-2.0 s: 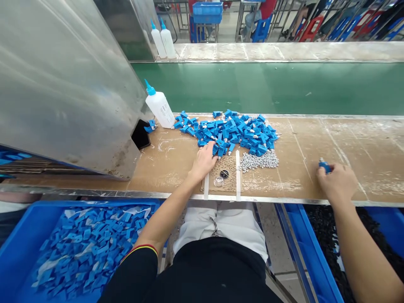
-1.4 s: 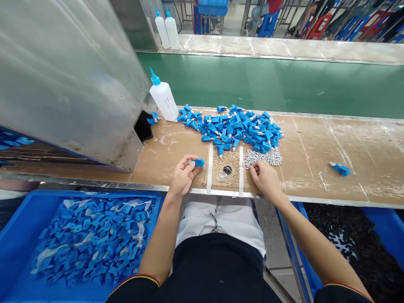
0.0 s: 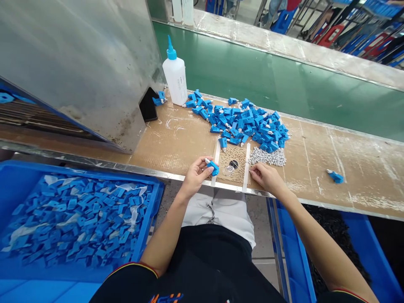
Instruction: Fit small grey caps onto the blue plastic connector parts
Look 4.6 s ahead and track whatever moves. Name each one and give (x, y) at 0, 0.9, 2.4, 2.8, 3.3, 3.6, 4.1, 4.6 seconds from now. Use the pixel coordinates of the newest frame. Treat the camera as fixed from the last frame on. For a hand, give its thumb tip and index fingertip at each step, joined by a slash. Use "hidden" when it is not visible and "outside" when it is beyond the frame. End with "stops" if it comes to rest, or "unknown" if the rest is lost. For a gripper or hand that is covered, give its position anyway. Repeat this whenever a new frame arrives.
blue plastic connector: (213, 168) (210, 169) (222, 183) (222, 184) (222, 177) (263, 175) (303, 177) (334, 179)
blue plastic connector: hidden hidden hidden hidden hidden hidden (216, 141) (209, 156)
left hand: (214, 168)/(212, 160) (214, 168)/(214, 161) (225, 184)/(229, 168) (222, 184)/(228, 171) (227, 180)/(229, 173) (234, 156)/(231, 151) (219, 144)/(219, 140) (195, 157)/(202, 160)
right hand: (251, 171)/(251, 174) (233, 169)/(233, 173) (228, 180)/(228, 186) (225, 186)/(225, 182) (223, 184)/(222, 181) (262, 178)/(261, 174) (310, 171)/(311, 171) (252, 166)/(250, 169)

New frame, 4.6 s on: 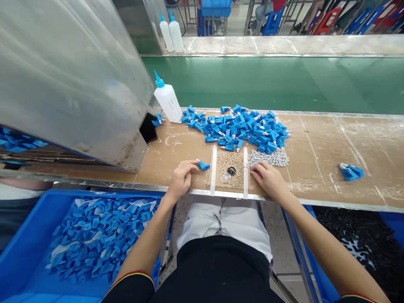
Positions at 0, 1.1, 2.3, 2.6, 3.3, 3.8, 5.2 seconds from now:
blue plastic connector: (204, 166) (201, 174) (204, 176) (203, 176) (215, 189) (218, 192) (318, 167)
left hand: (191, 169)/(199, 171) (202, 171)/(196, 164) (205, 173)/(205, 170) (205, 174)/(204, 170) (218, 192)/(214, 187) (220, 195)/(220, 190) (212, 141)/(216, 139)
right hand: (251, 170)/(250, 173) (256, 177)/(257, 180) (225, 175)/(230, 179) (224, 175)/(229, 180) (220, 188)/(220, 193) (221, 191)/(219, 196) (314, 167)/(316, 171)

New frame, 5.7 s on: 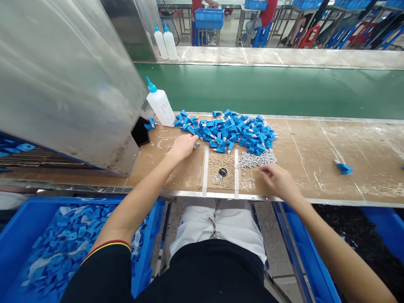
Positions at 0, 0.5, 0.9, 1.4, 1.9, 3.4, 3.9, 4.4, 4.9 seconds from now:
blue plastic connector: (195, 144) (182, 156) (197, 181) (196, 180) (196, 179) (200, 194) (202, 194) (207, 195) (216, 189)
left hand: (193, 147)/(195, 144) (191, 159)/(184, 160) (202, 177)/(202, 176) (199, 178)/(203, 173) (199, 177)/(203, 172) (205, 195)/(203, 189) (207, 196)/(207, 193) (206, 202)/(210, 190) (219, 194)/(223, 180)
right hand: (265, 171)/(261, 171) (248, 178)/(244, 181) (251, 178)/(250, 180) (243, 179)/(244, 182) (241, 178)/(243, 182) (208, 191)/(208, 195) (209, 192)/(209, 197) (211, 197)/(208, 194) (221, 192)/(219, 191)

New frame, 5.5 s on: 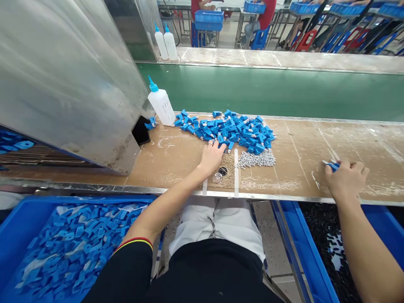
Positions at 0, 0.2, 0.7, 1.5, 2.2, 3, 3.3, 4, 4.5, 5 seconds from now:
blue plastic connector: hidden hidden hidden (189, 174) (185, 182) (185, 188) (190, 189) (193, 190) (200, 185) (257, 172)
left hand: (221, 151)/(223, 150) (221, 151)/(224, 151) (217, 150)/(222, 149) (196, 175)/(202, 166) (202, 180)/(200, 177) (204, 188)/(203, 182) (207, 190)/(206, 183) (209, 192)/(210, 187) (213, 185)/(214, 179) (228, 162)/(232, 156)
right hand: (321, 160)/(322, 166) (270, 166)/(270, 170) (246, 170)/(245, 174) (240, 177)/(240, 181) (218, 176)/(220, 180) (210, 183)/(210, 187) (211, 186)/(211, 190) (212, 190)/(209, 193) (212, 189)/(212, 188) (256, 175)/(264, 163)

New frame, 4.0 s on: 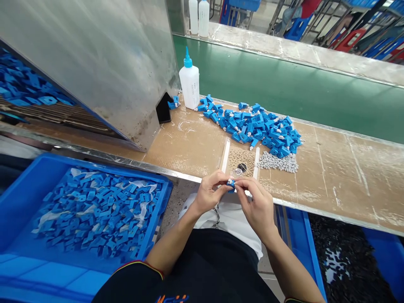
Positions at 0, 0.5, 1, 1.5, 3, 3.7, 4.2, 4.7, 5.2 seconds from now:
blue plastic connector: (231, 184) (234, 180) (286, 178) hidden (377, 199) stops
left hand: (233, 187)/(233, 182) (239, 181)/(238, 174) (254, 160)/(259, 154) (241, 139)/(245, 138) (220, 167)/(218, 159) (221, 166)/(219, 161) (221, 167)/(220, 161) (221, 166)/(220, 161) (217, 163)/(217, 158)
right hand: (238, 186)/(234, 189) (236, 185)/(236, 184) (281, 180)/(294, 169) (347, 181)/(354, 177) (263, 173)/(261, 176) (261, 174)/(263, 177) (265, 176)/(264, 179) (260, 177)/(261, 181) (260, 178)/(260, 182)

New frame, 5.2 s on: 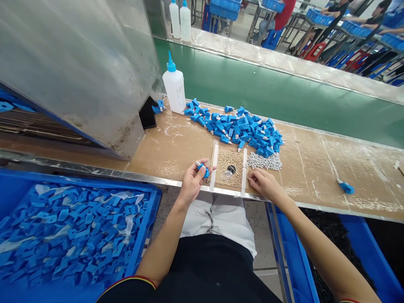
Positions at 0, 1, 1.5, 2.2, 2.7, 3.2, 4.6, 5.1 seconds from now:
blue plastic connector: (203, 170) (205, 173) (206, 173) (217, 186) (216, 185) (219, 186) (340, 184) (340, 184)
blue plastic connector: hidden hidden hidden hidden hidden hidden (240, 146) (201, 172)
left hand: (206, 166)/(207, 162) (208, 168)/(208, 164) (207, 171)/(209, 167) (219, 187)/(214, 179) (220, 188)/(214, 186) (218, 189)/(218, 182) (236, 146)/(241, 148) (202, 174)/(202, 170)
right hand: (249, 178)/(250, 182) (231, 173)/(231, 178) (231, 173)/(231, 177) (222, 184)/(221, 188) (221, 184)/(220, 189) (222, 190)/(220, 184) (279, 173)/(278, 174) (269, 171)/(267, 174)

